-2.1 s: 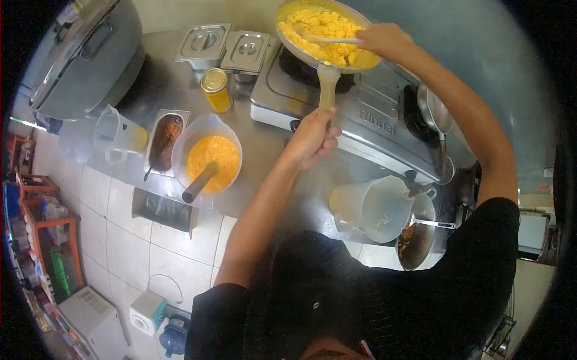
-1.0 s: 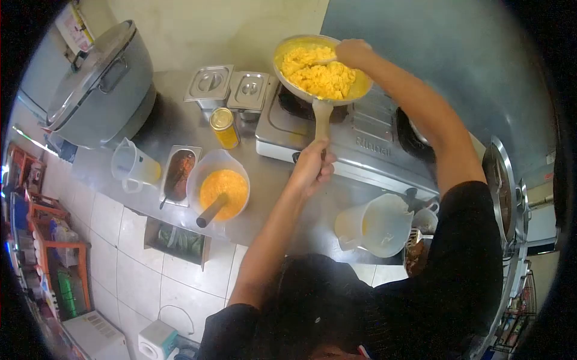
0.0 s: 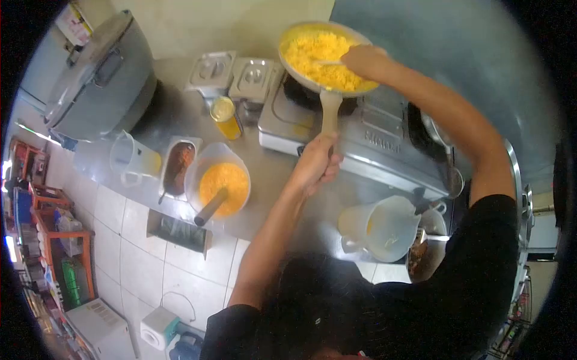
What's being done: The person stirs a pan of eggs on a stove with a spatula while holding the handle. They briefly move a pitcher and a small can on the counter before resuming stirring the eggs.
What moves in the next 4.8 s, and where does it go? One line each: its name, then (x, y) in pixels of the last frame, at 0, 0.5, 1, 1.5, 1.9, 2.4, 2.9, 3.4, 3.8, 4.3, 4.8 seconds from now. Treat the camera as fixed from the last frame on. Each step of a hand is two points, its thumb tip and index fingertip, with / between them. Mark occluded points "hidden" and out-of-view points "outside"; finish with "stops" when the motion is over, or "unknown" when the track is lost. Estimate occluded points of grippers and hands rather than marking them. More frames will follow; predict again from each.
frying pan with wooden handle: (329, 58) (328, 65) (327, 64) (325, 56) (323, 57) (312, 68) (324, 59) (331, 57) (334, 61) (331, 61) (321, 65)
cream spatula: (328, 62) (376, 46) (355, 42) (314, 37) (347, 61) (362, 72) (335, 46) (339, 53) (332, 74) (363, 81) (364, 80)
right hand: (352, 62)/(353, 62) (397, 47)/(406, 52) (366, 47)/(372, 46) (339, 29)/(345, 26) (368, 59)/(374, 59) (383, 67)/(387, 68) (350, 50)/(352, 48) (362, 53)/(365, 53) (351, 64)/(360, 64) (388, 64)/(392, 59) (372, 74)/(377, 67)

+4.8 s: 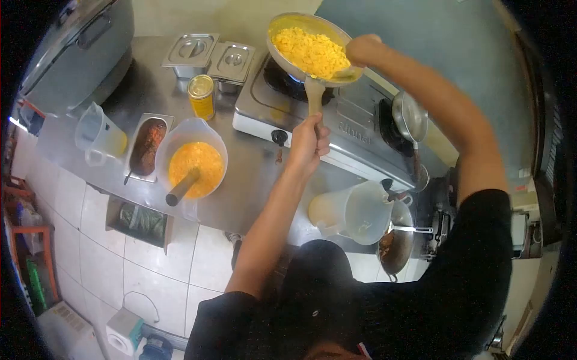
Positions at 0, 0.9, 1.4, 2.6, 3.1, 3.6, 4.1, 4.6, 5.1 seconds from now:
frying pan with wooden handle: (315, 49) (321, 44) (321, 45) (329, 49) (322, 49) (316, 52) (318, 52) (329, 49) (326, 46)
cream spatula: (348, 71) (306, 47) (317, 36) (357, 61) (362, 65) (376, 88) (369, 73) (305, 56) (320, 41)
left hand: (320, 117)/(320, 123) (326, 116)/(330, 117) (325, 117)/(328, 120) (318, 124)/(320, 131) (315, 125)/(319, 127) (313, 124)/(319, 129) (313, 125)/(318, 128) (317, 124)/(320, 129) (323, 126)/(324, 133)
right hand: (357, 66)/(361, 61) (323, 53)/(328, 55) (344, 40)/(351, 37) (373, 91)/(375, 86) (375, 98)/(377, 95) (403, 110)/(404, 103) (400, 83)/(396, 89) (322, 62)/(327, 59) (337, 45)/(337, 46)

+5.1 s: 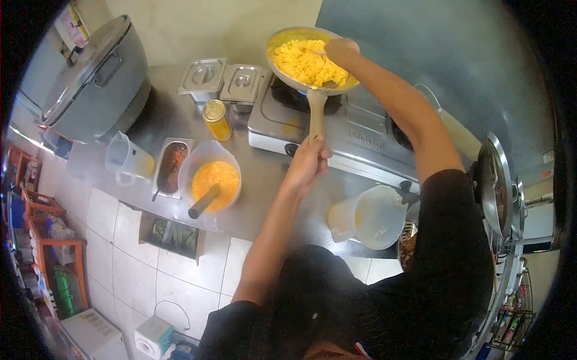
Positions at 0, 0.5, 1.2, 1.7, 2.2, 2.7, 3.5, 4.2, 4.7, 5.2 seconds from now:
cream spatula: (316, 53) (327, 54) (338, 47) (334, 67) (334, 74) (325, 56) (330, 55) (350, 44) (339, 68) (343, 74)
left hand: (322, 137)/(324, 143) (317, 138)/(320, 144) (319, 125)/(323, 131) (314, 126)/(324, 127) (315, 137)/(320, 141) (315, 139)/(320, 144) (316, 128)/(323, 134) (396, 131)/(411, 127) (282, 145)/(286, 141) (316, 125)/(324, 125)
right hand: (333, 54)/(334, 54) (341, 55)/(344, 56) (348, 45)/(362, 49) (359, 68)/(364, 64) (363, 81)/(373, 86) (339, 50)/(347, 50) (348, 54)/(350, 54) (354, 47)/(350, 54) (366, 65)/(373, 70) (348, 58)/(356, 57)

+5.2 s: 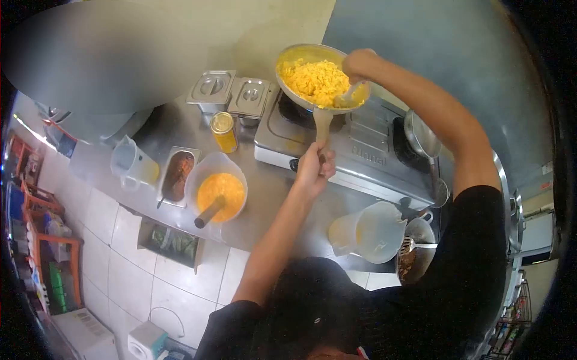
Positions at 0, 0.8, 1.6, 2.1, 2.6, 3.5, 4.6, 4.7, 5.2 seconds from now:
cream spatula: (349, 94) (313, 73) (343, 58) (300, 64) (351, 79) (347, 85) (327, 89) (325, 94) (339, 84)
right hand: (354, 78)/(362, 77) (340, 81)/(343, 83) (352, 51)/(365, 57) (315, 53)/(318, 44) (361, 74)/(367, 72) (363, 78)/(373, 77) (351, 72)/(364, 79) (347, 92)/(358, 88) (359, 84)/(370, 83)

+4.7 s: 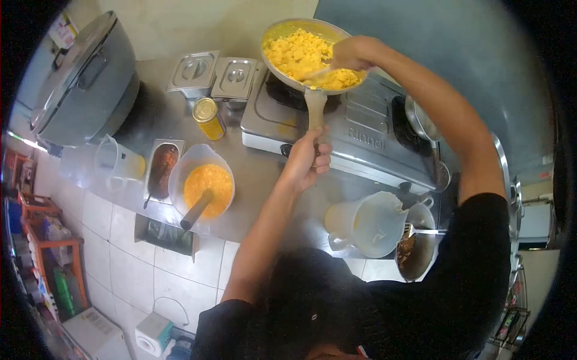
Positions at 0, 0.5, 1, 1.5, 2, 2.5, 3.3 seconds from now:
cream spatula: (317, 73) (334, 61) (345, 59) (342, 61) (337, 61) (353, 46) (368, 62)
left hand: (319, 131)/(328, 130) (321, 131)/(330, 130) (322, 130)/(331, 134) (322, 130)/(332, 134) (318, 129)/(329, 132) (316, 134)/(326, 138) (318, 142)/(329, 143)
right hand: (343, 70)/(355, 65) (356, 61)/(369, 60) (365, 56)/(365, 55) (357, 62)/(362, 62) (351, 64)/(358, 65) (378, 62)/(385, 56) (383, 93)/(388, 92)

